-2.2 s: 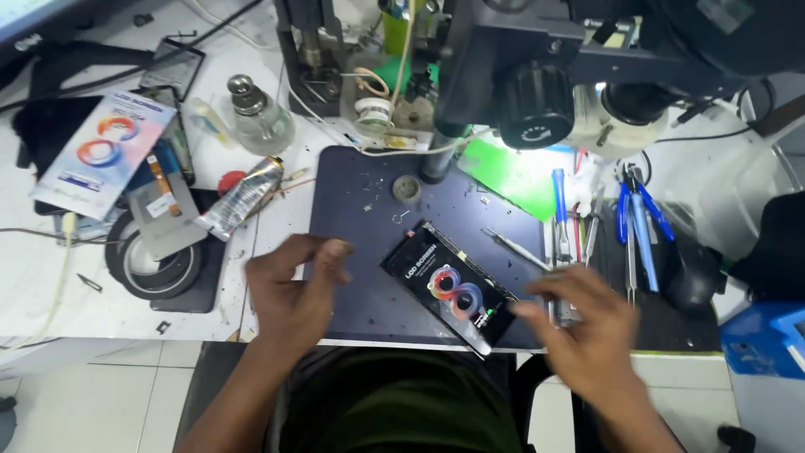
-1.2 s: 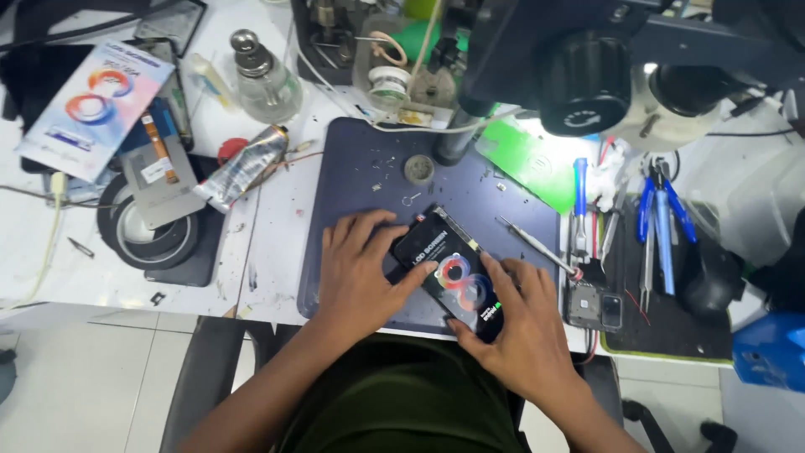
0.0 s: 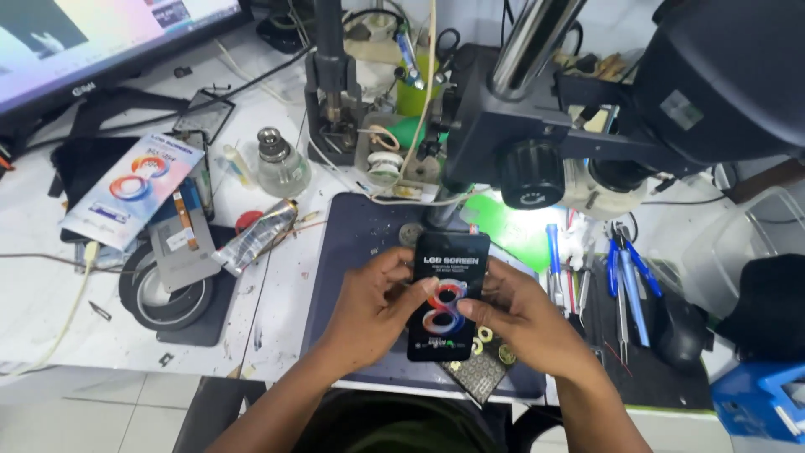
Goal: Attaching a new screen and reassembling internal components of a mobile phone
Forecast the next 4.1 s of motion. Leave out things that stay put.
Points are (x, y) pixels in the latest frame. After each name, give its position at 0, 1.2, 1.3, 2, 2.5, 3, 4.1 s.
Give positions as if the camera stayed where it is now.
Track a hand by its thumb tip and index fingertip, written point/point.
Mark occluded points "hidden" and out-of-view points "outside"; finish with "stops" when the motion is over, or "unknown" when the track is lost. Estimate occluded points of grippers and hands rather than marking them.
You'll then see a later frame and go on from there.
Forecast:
phone with new black LCD screen: (447, 297) (448, 288) (445, 290) (447, 275) (444, 265) (437, 261) (452, 287)
left hand: (437, 284)/(435, 276) (437, 298)/(433, 266) (436, 297)/(432, 266) (438, 298)/(432, 266) (438, 299)/(431, 270) (437, 297)/(431, 265) (437, 306)/(425, 270)
right hand: (455, 307)/(444, 273) (460, 310)/(447, 293) (461, 310)/(447, 295) (463, 305)/(446, 286) (463, 305)/(446, 293) (462, 300)/(445, 281) (452, 308)/(442, 292)

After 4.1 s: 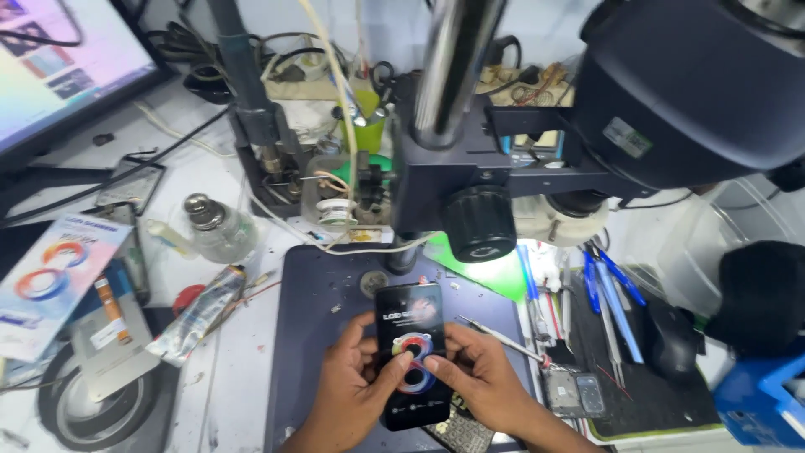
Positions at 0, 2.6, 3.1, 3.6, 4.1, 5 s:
phone with new black LCD screen: (413, 356) (421, 331) (423, 337) (431, 340) stops
left hand: (410, 357)/(393, 316) (404, 364)/(403, 297) (411, 357)/(402, 297) (430, 343)/(411, 304) (428, 347)/(411, 304) (434, 351)/(415, 309)

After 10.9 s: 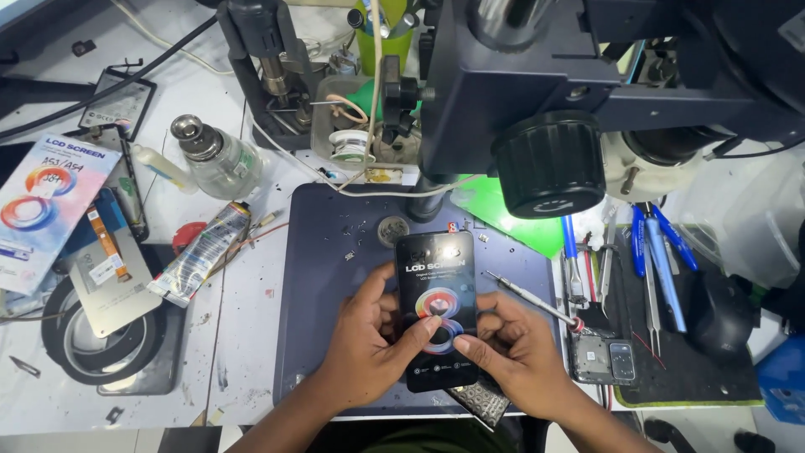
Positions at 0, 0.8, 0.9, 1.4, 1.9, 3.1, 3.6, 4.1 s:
left hand: (438, 323)/(418, 262) (438, 320)/(418, 262) (438, 320)/(420, 264) (424, 313)/(378, 262) (434, 316)/(407, 263) (428, 315)/(403, 263) (430, 313)/(405, 264) (435, 319)/(411, 263)

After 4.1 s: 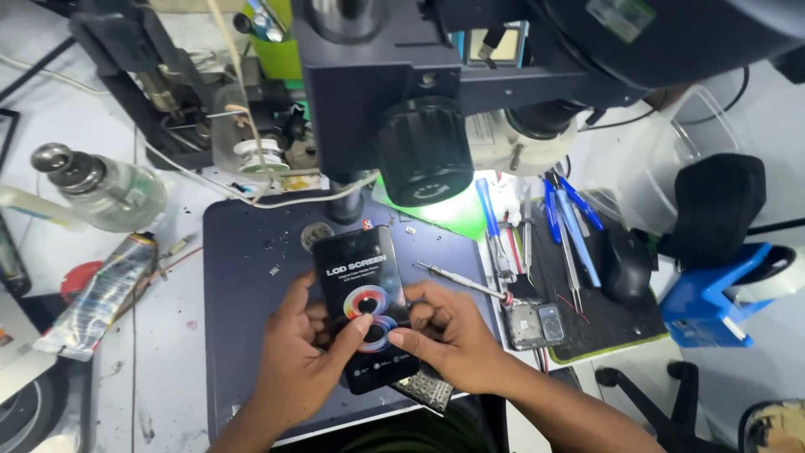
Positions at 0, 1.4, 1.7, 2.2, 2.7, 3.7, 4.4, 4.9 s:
phone with new black LCD screen: (366, 310) (364, 308) (363, 308) (361, 309) (364, 309) (368, 307) (366, 310) (390, 317)
left hand: (366, 319)/(338, 267) (364, 318)/(337, 270) (364, 318)/(337, 270) (360, 318)/(326, 270) (365, 317)/(337, 268) (363, 321)/(339, 265) (364, 325)/(341, 269) (367, 351)/(339, 283)
right hand: (391, 332)/(388, 306) (392, 333)/(396, 311) (392, 332)/(397, 310) (391, 333)/(395, 312) (388, 332)/(389, 312) (390, 331)/(389, 309) (391, 331)/(384, 310) (416, 308)/(389, 286)

